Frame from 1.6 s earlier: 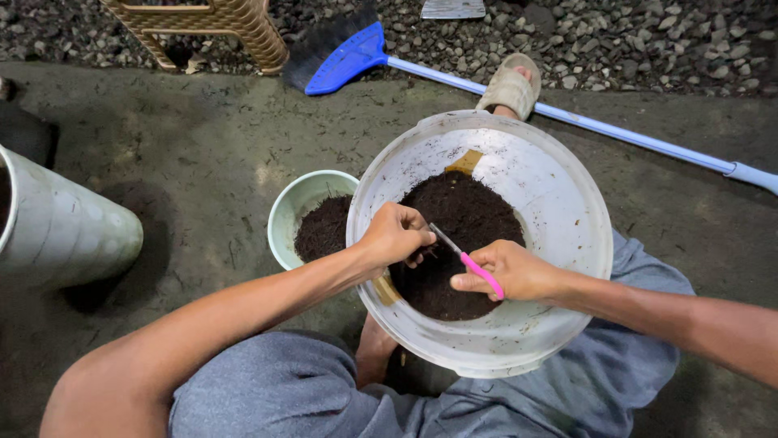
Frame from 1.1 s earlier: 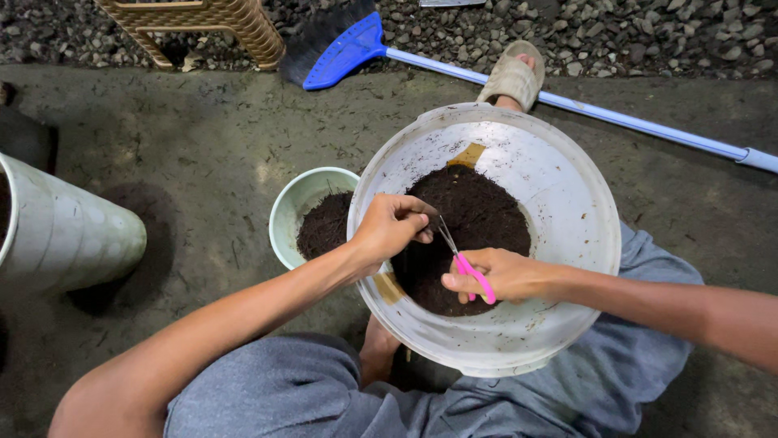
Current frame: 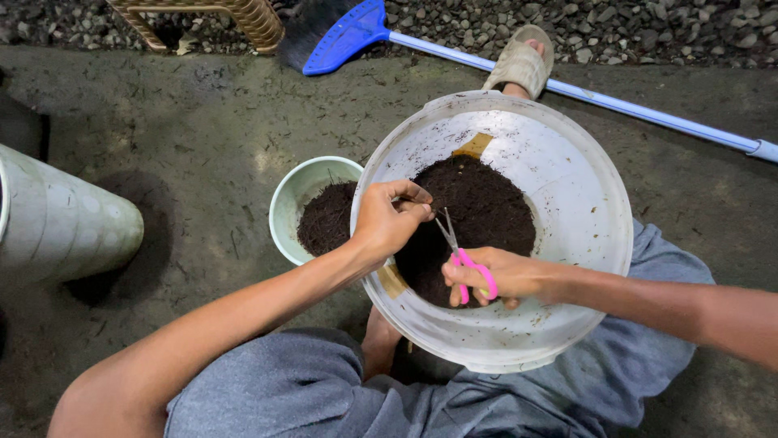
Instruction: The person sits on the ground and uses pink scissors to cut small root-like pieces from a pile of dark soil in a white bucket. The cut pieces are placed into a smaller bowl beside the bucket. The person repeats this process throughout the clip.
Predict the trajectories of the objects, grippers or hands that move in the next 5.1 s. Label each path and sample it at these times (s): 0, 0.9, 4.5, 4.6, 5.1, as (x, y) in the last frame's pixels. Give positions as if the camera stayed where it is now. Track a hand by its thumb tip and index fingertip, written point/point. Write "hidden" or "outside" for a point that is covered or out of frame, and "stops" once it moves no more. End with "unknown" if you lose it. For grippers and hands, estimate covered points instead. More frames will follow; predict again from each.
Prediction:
left hand: (425, 209)/(429, 203) (430, 183)/(428, 180) (344, 245)/(341, 213) (345, 248)/(342, 218) (335, 250)/(341, 235)
right hand: (443, 268)/(452, 288) (450, 268)/(468, 283) unknown

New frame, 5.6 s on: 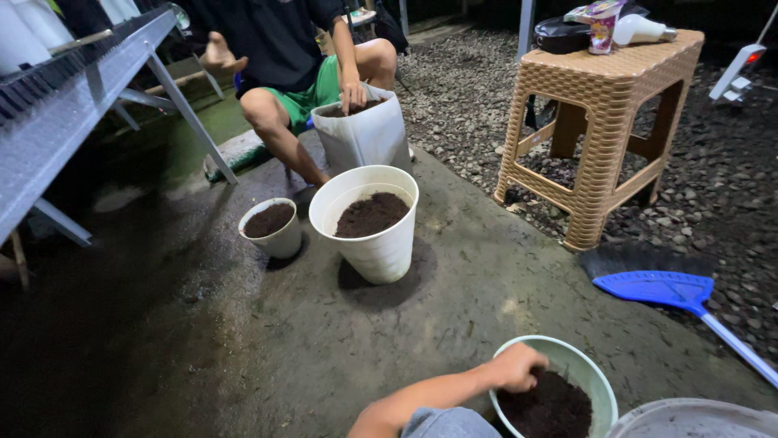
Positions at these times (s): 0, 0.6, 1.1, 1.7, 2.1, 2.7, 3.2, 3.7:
clump of dark roots: hidden (601, 318) outside outside outside outside outside outside
left hand: (529, 385)/(542, 376) (602, 326)/(597, 318) outside/(724, 428) outside outside outside outside outside

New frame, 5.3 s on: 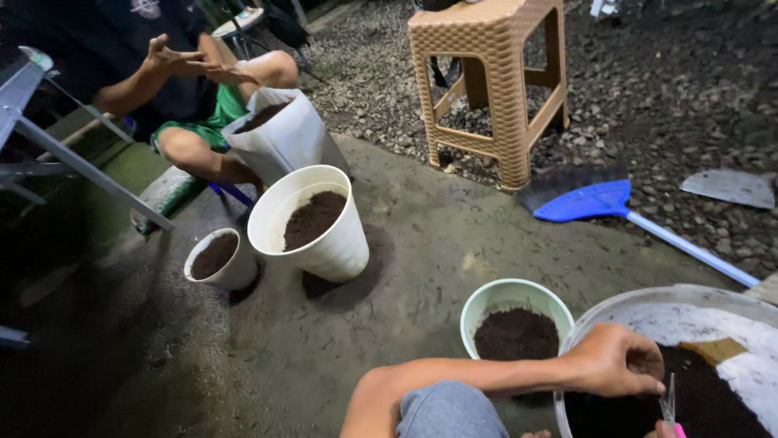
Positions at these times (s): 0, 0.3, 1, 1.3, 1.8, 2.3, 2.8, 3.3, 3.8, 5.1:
pink-handled scissors: hidden hidden outside outside outside outside outside (666, 434) (676, 422) (680, 433)
clump of dark roots: hidden hidden hidden hidden hidden (506, 312) (507, 303) (604, 306) (655, 363) (650, 377)
left hand: (660, 391)/(652, 379) (669, 399)/(660, 387) (524, 279)/(523, 273) (499, 371)/(508, 325) (509, 329)/(510, 305) (509, 319)/(510, 305) (511, 302)/(507, 292) (592, 306)/(592, 290) (661, 369)/(652, 360) (656, 391)/(664, 379)

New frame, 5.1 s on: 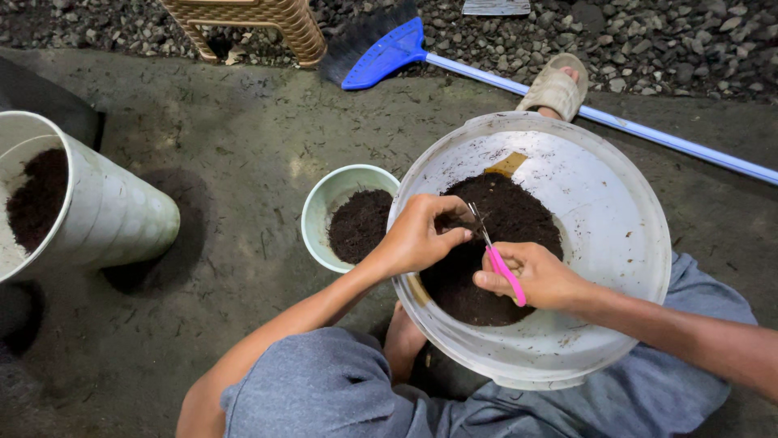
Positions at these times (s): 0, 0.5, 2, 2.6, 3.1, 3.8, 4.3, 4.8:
pink-handled scissors: (494, 253) (502, 257) (492, 237) (483, 247) (492, 256) stops
clump of dark roots: (459, 221) (466, 215) (462, 215) (453, 215) (444, 211) (450, 216) (454, 218) (455, 220)
left hand: (467, 232)/(470, 218) (469, 228)/(472, 212) (471, 229)/(466, 217) (461, 222)/(460, 210) (459, 216)/(456, 207) (459, 222)/(456, 216) stops
right hand: (480, 276)/(498, 285) (491, 275)/(502, 287) (479, 250)/(479, 255) (473, 267)/(477, 273) (480, 274)/(487, 283) (471, 281)/(482, 287) (475, 284)/(494, 293) (479, 283)/(496, 292)

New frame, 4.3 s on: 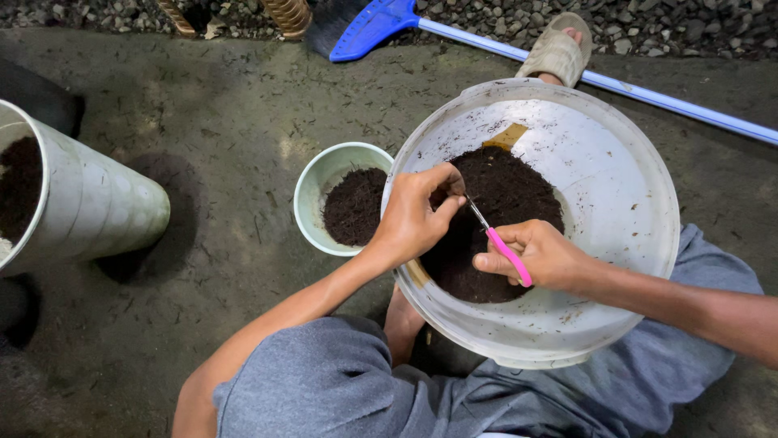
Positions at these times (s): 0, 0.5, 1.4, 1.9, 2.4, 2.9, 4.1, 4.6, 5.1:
clump of dark roots: hidden hidden hidden hidden hidden hidden (322, 154) (463, 187) (457, 195)
left hand: (460, 198)/(457, 193) (463, 199)/(458, 193) (366, 218)/(354, 187) (368, 225)/(362, 173) (373, 214)/(366, 177) (331, 197)/(332, 173) (325, 160)/(326, 154) (467, 189)/(463, 183) (464, 191)/(461, 189)
right hand: (478, 262)/(498, 270) (482, 259)/(500, 268) (492, 264)/(490, 273) (483, 274)/(492, 276) (486, 273)/(496, 274) (483, 270)/(495, 269) (484, 277)/(483, 256) (470, 260)/(473, 238) (483, 258)/(498, 265)

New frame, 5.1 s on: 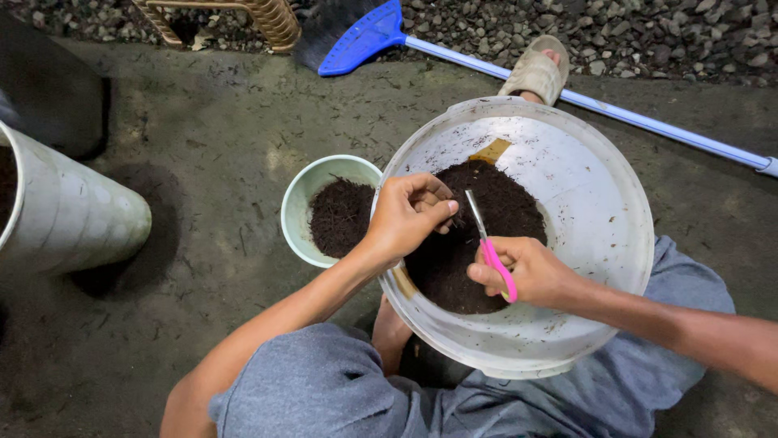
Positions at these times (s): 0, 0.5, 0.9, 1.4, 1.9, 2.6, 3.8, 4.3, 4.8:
pink-handled scissors: (487, 247) (475, 253) (475, 240) (491, 245) (478, 280) (475, 284) (475, 252) (493, 247) (495, 251)
clump of dark roots: hidden hidden hidden hidden hidden hidden (448, 172) (461, 210) (463, 217)
left hand: (454, 204)/(451, 202) (453, 200)/(454, 198) (460, 205)/(460, 204) (443, 197)/(443, 190) (328, 195)/(342, 174) (332, 209)/(334, 200) (449, 183)/(436, 181) (467, 218)/(461, 213) (470, 226)/(455, 234)
right hand: (472, 269)/(486, 276) (459, 279)/(467, 280) (461, 263)/(462, 267) (477, 261)/(478, 270) (467, 315)/(484, 302) (466, 319)/(479, 306) (459, 295)/(462, 260) (479, 277)/(493, 279) (481, 278)/(497, 282)

